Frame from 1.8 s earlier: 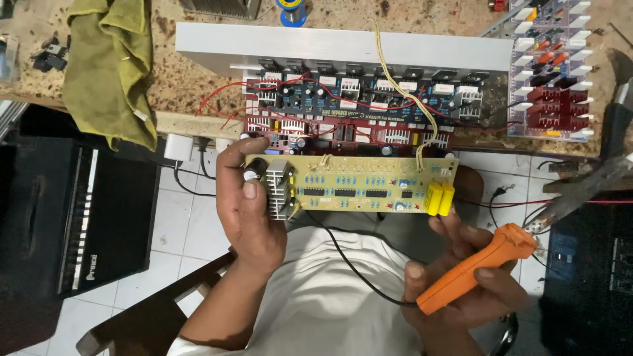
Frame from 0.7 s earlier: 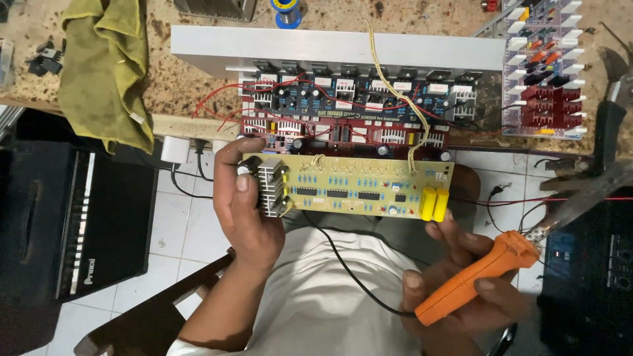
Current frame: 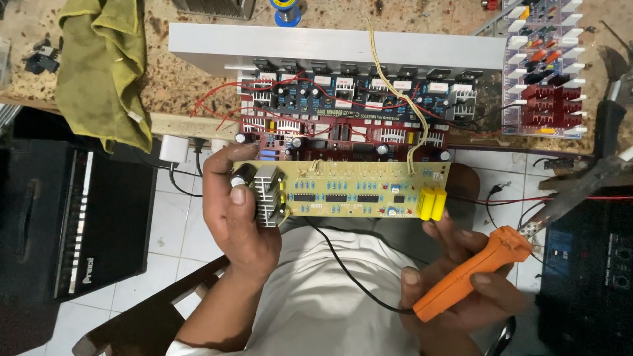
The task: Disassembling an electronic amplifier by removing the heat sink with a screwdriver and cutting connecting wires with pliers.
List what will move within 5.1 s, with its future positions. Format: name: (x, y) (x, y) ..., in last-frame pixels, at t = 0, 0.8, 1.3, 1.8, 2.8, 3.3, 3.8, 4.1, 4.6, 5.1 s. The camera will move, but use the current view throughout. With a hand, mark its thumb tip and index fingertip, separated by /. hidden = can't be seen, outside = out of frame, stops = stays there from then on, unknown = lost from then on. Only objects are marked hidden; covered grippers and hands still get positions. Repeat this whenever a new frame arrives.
pale yellow wire: (407, 99) (404, 98) (403, 99) (402, 101) (391, 100) (385, 102) (386, 102) (394, 101) (404, 101) (399, 102)
left hand: (237, 193)/(250, 153) (237, 180)/(250, 147) (233, 190)/(246, 155) (231, 197)/(246, 168) (231, 193)/(256, 164) (235, 195)/(257, 165) (227, 188)/(256, 157) (228, 175)/(259, 150) (233, 181)/(260, 152) (232, 188)/(254, 160)
right hand: (408, 271)/(476, 278) (406, 280)/(476, 285) (462, 284)/(461, 242) (404, 275)/(475, 280) (409, 273)/(473, 280) (412, 268)/(472, 272) (404, 269)/(472, 276) (475, 283)/(464, 238) (412, 274)/(482, 281) (476, 283)/(462, 244)

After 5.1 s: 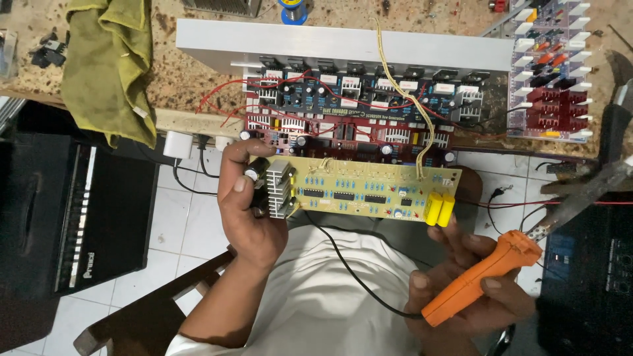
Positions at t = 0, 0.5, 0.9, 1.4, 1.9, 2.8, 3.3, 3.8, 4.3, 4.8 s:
yellow circuit board: (354, 189) (352, 191) (352, 191) (351, 186) (350, 186) (328, 193) (358, 169) (370, 150) (381, 150) (383, 152)
orange-handled soldering iron: (510, 254) (510, 254) (510, 253) (507, 252) (509, 258) (485, 245) (514, 250) (479, 231) (457, 227) (455, 230)
pale yellow wire: (412, 99) (408, 100) (409, 99) (409, 98) (410, 99) (415, 106) (410, 88) (425, 78) stops
left hand: (245, 182)/(266, 155) (241, 186)/(263, 160) (241, 183)/(264, 160) (241, 174)/(269, 147) (249, 165)/(273, 144) (226, 173)/(248, 142) (271, 151)/(282, 129) (323, 149)/(315, 125) (333, 149)/(322, 124) (329, 155)/(320, 118)
right hand: (484, 284)/(471, 244) (484, 284)/(472, 244) (486, 285)/(471, 242) (483, 284)/(468, 243) (482, 290)/(469, 250) (407, 270)/(463, 271) (425, 257)/(486, 275) (407, 250)/(456, 253) (395, 247)/(435, 249) (394, 249)/(433, 252)

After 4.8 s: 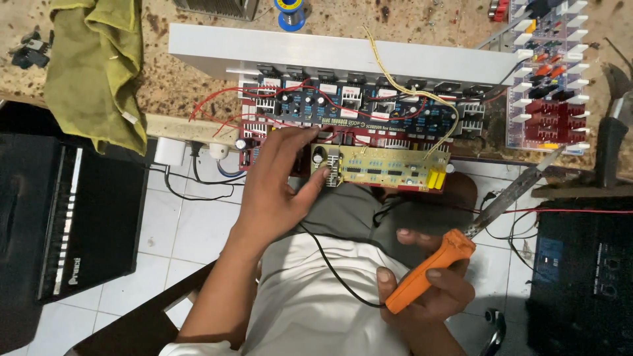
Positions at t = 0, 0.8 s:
yellow circuit board: (380, 167) (353, 182)
orange-handled soldering iron: (453, 249) (93, 87)
pale yellow wire: (425, 95) (393, 100)
left hand: (324, 168)/(315, 131) (111, 132)/(130, 117)
right hand: (390, 267)/(430, 272) (316, 277)/(335, 247)

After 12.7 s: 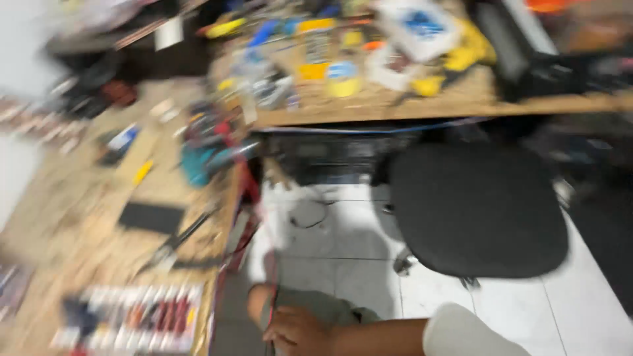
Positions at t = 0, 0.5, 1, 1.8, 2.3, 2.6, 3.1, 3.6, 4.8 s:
black-handled cutting shears: (170, 254) (170, 254) (170, 254) hidden hidden hidden (304, 236) (289, 305) outside
right hand: (274, 336)/(268, 339) outside outside unknown

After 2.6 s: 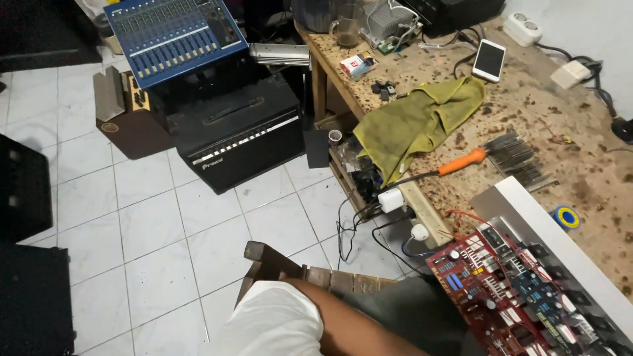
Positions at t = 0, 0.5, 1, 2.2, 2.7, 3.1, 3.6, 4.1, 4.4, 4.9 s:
pale yellow wire: outside outside outside outside outside outside outside outside outside (631, 349)
right hand: outside/(611, 330) outside outside outside outside outside outside outside outside outside

